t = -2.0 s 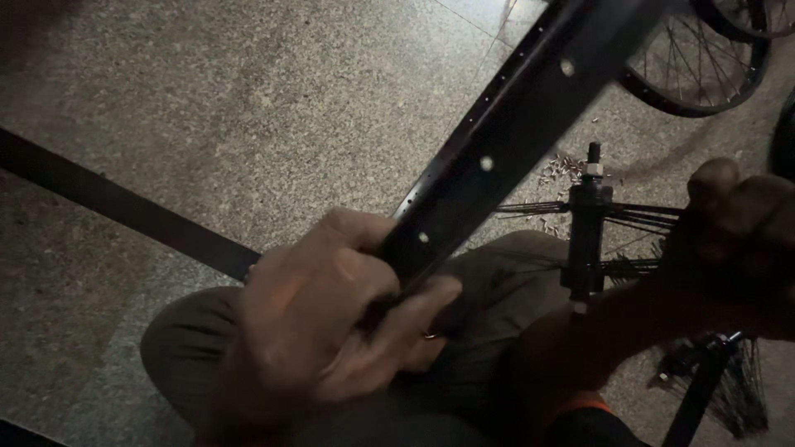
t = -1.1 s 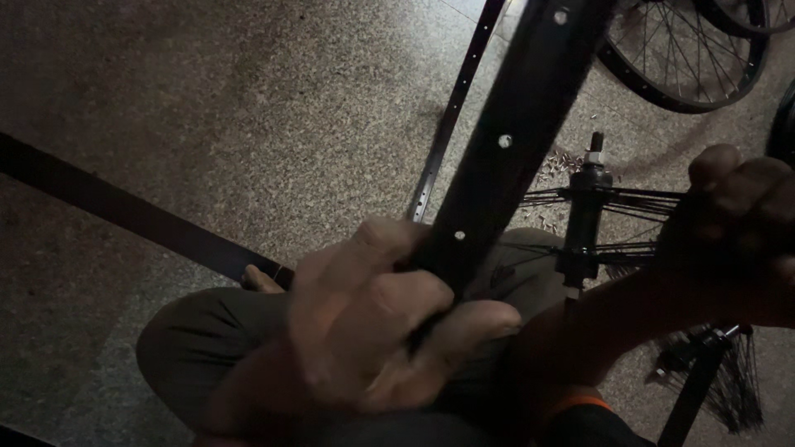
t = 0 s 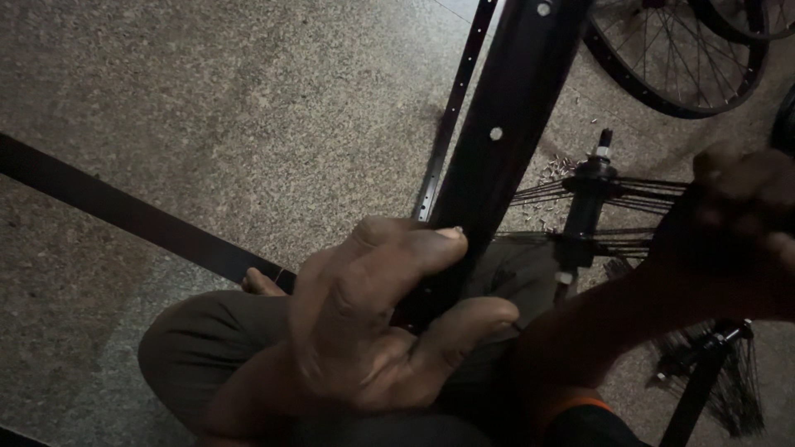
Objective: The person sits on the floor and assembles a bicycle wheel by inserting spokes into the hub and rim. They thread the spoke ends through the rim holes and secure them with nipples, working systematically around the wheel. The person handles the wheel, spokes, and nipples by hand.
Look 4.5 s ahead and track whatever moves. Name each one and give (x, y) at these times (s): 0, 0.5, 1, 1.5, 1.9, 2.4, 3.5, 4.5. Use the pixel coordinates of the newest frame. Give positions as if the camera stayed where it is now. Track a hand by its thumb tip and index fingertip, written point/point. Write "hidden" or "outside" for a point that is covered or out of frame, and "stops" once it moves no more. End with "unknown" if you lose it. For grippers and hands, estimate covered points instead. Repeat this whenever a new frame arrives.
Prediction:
black bicycle rim: (499, 130) (488, 48) (376, 72) (430, 62) (422, 52) (418, 49) (434, 44) (340, 85)
black hub with loose spokes: (585, 214) (587, 204) (584, 200) (569, 190) (535, 183) (544, 186) (544, 190) (538, 193)
left hand: (515, 311)/(451, 233) (471, 133)/(445, 7) (188, 111)/(186, 117) (174, 93)/(170, 114) (166, 95)/(164, 104) (164, 93)/(165, 98) (214, 100)/(228, 107) (226, 144)/(222, 153)
right hand: (784, 240)/(742, 245) (756, 200)/(748, 216) (717, 199)/(712, 195) (741, 181)/(705, 163) (649, 151)/(669, 128) (644, 168)/(648, 169) (664, 158)/(659, 163) (677, 170)/(665, 184)

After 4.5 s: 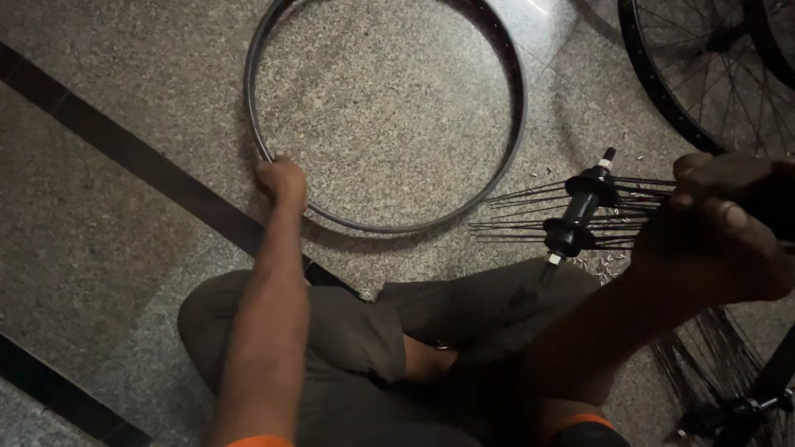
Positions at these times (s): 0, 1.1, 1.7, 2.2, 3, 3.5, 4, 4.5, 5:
black bicycle rim: (385, 102) (418, 115) stops
black hub with loose spokes: (580, 212) (516, 350) (498, 187) (447, 146) (424, 137) (430, 144) (427, 139) (423, 123) (423, 123)
left hand: (276, 146)/(271, 155) (525, 342)/(495, 257) (434, 223)/(425, 204) (397, 176)/(404, 153) (376, 163)/(385, 155) (384, 171)/(387, 159) (381, 163)/(387, 149) (378, 156)/(382, 150) (362, 140)/(365, 106)
right hand: (726, 201)/(714, 212) (564, 377)/(627, 324) (618, 153)/(590, 156) (539, 142)/(512, 146) (497, 130)/(496, 134) (525, 152)/(520, 150) (441, 171)/(456, 146) (449, 161)/(457, 154) (420, 199)/(414, 188)

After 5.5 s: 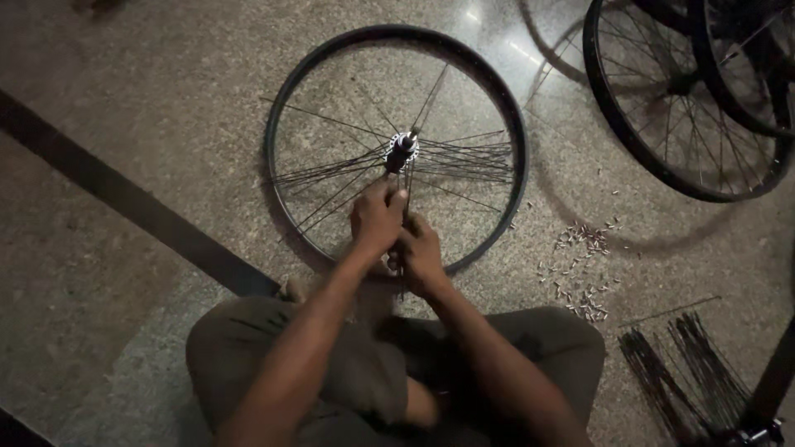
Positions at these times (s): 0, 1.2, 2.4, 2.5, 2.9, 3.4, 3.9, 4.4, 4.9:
black bicycle rim: (396, 153) (396, 153) (394, 143) (398, 141) (409, 147) (417, 145) (414, 145) (407, 156) (383, 159)
black hub with loose spokes: (400, 151) (400, 152) (404, 150) (404, 150) (409, 147) (409, 140) (409, 143) (414, 160) (412, 176)
left hand: (402, 192)/(395, 187) (400, 187)/(394, 191) (374, 271)/(374, 260) (372, 276)/(374, 263) (390, 255)/(395, 251) (400, 248)/(407, 244) (407, 251)/(404, 241) (399, 292)/(394, 256) (402, 285)/(393, 266)
right hand: (395, 223)/(390, 215) (422, 214)/(409, 220) (410, 225)/(408, 219) (412, 224)/(412, 216) (419, 211)/(420, 212) (421, 193)/(426, 202) (425, 201)/(432, 202) (423, 234)/(427, 227) (417, 264)/(419, 253)

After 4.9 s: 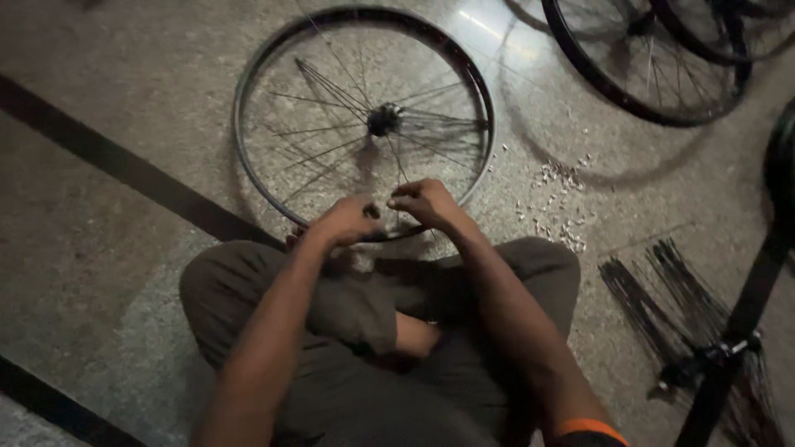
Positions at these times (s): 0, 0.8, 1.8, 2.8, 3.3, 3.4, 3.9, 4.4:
black hub with loose spokes: (384, 120) (378, 116) (362, 111) (359, 115) (356, 116) (356, 117) (357, 114) (366, 110)
left hand: (382, 227)/(374, 213) (404, 213)/(396, 219) (399, 214)/(389, 225) (398, 216)/(387, 218) (394, 214)/(381, 218) (392, 217)/(382, 219) (390, 219)/(382, 220) (392, 208)/(377, 212)
right hand: (393, 202)/(396, 196) (409, 184)/(404, 172) (413, 186)/(405, 180) (414, 193)/(410, 190) (410, 199)/(404, 195) (409, 201)/(403, 196) (403, 200)/(400, 197) (407, 198)/(410, 192)

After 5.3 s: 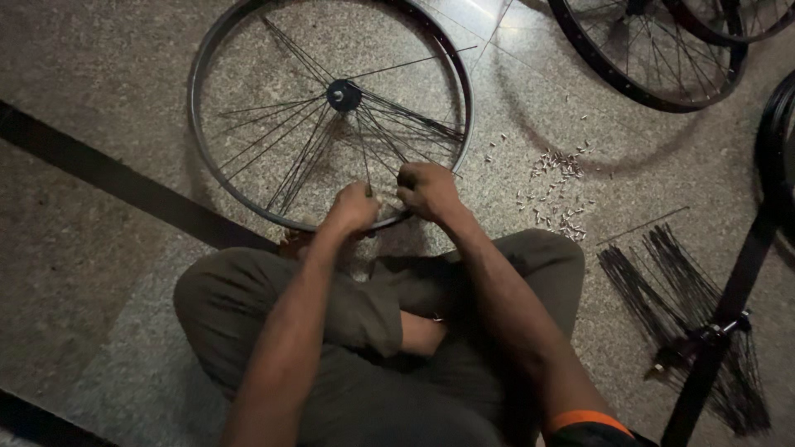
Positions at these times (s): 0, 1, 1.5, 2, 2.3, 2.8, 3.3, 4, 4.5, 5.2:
black bicycle rim: (330, 109) (346, 105) (341, 111) (344, 126) (346, 118) (352, 126) (344, 109) (342, 103) (349, 102) (319, 91)
black hub with loose spokes: (343, 96) (369, 106) (365, 113) (362, 121) (367, 110) (371, 114) (366, 103) (365, 97) (367, 93) (355, 79)
handful of silver spoke nipples: hidden hidden (567, 173) (560, 181) (555, 177) (594, 192) (599, 190) (415, 252) (419, 249) (426, 228)
left hand: (376, 199)/(367, 196) (395, 161)/(394, 165) (389, 167)/(386, 173) (386, 175)/(385, 177) (391, 167)/(389, 171) (395, 187)/(393, 194) (389, 203)/(381, 207) (388, 193)/(382, 194) (396, 187)/(387, 185) (395, 175)/(386, 180)
right hand: (401, 189)/(406, 183) (484, 160)/(491, 145) (580, 225)/(585, 236) (550, 182)/(562, 166) (549, 172)/(562, 173) (605, 163)/(595, 171) (621, 170)/(614, 168) (418, 234)/(414, 229) (423, 228)/(420, 229) (432, 209)/(428, 203)

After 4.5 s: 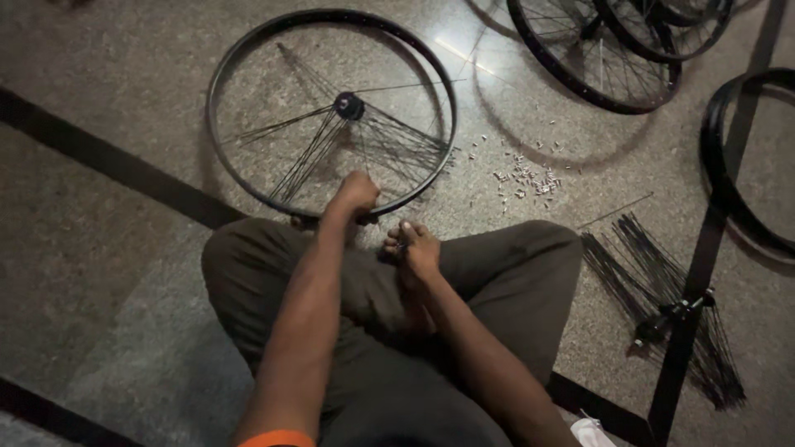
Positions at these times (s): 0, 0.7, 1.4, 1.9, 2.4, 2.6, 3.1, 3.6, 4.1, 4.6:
black bicycle rim: (332, 114) (305, 103) (300, 94) (299, 94) (298, 94) (298, 96) (299, 94) (299, 94) (304, 99) (305, 101)
black hub with loose spokes: (348, 106) (337, 91) (333, 85) (333, 83) (333, 84) (333, 86) (334, 85) (333, 86) stops
handful of silver spoke nipples: (401, 245) (407, 223) (391, 230) (390, 230) (385, 229) (385, 230) (386, 227) (387, 228) (387, 230) (420, 219)
left hand: (377, 189)/(369, 189) (376, 175)/(368, 181) (378, 168)/(369, 171) (379, 168)/(369, 170) (376, 167)/(366, 172) (377, 168)/(367, 171) (376, 169)/(366, 170) (374, 172)/(367, 174) (378, 174)/(366, 176) (411, 188)/(402, 165)
right hand: (404, 221)/(402, 223) (411, 203)/(407, 199) (388, 212)/(390, 208) (386, 213)/(389, 208) (397, 205)/(385, 206) (390, 203)/(382, 202) (396, 204)/(386, 209) (388, 207)/(385, 204) (389, 209)/(385, 211) (434, 202)/(433, 194)

